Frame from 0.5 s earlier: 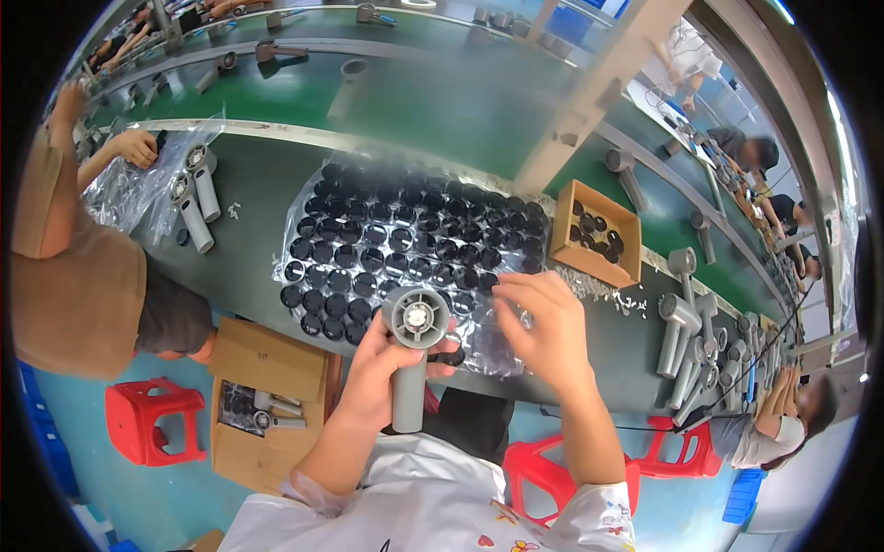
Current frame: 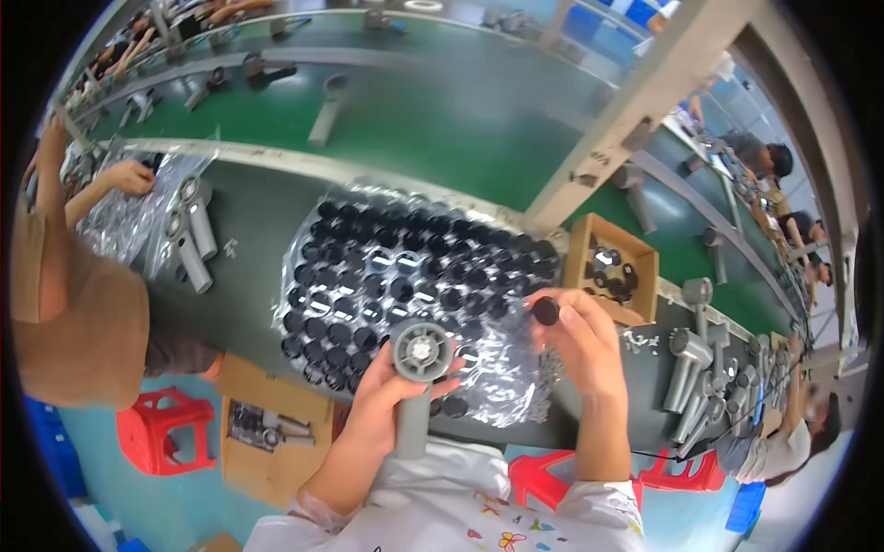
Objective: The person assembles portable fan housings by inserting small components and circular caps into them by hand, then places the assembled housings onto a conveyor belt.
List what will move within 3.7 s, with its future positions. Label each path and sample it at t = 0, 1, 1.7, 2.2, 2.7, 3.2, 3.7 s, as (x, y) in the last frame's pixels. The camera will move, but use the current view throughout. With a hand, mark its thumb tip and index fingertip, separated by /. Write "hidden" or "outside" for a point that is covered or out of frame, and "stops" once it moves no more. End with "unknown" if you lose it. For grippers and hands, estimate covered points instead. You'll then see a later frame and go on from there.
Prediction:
grey fan housing: (418, 373) (501, 342) (499, 340) (498, 339) (490, 338) stops
black circular cap: (547, 310) (542, 303) (535, 310) (534, 311) (518, 316) (514, 320) hidden
left hand: (420, 386)/(428, 330) (516, 354)/(502, 302) (518, 355)/(492, 294) (520, 355)/(487, 292) (511, 359)/(478, 293) stops
right hand: (552, 313)/(545, 311) (547, 318)/(549, 290) (541, 326)/(543, 304) (539, 324)/(541, 303) (514, 343)/(518, 320) (515, 346)/(513, 323) (512, 346)/(512, 327)

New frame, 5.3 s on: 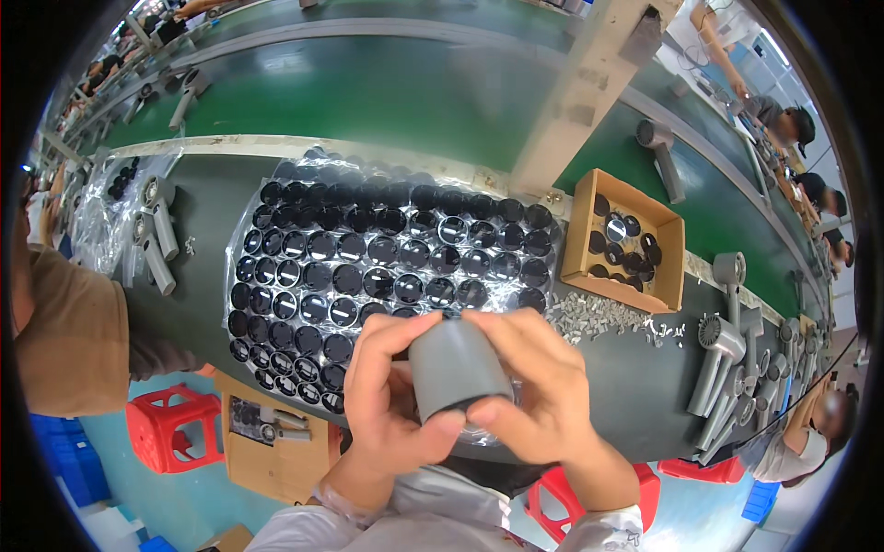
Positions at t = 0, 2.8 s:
grey fan housing: (456, 370) (428, 308)
right hand: (461, 412)/(474, 309) (467, 345)/(448, 309)

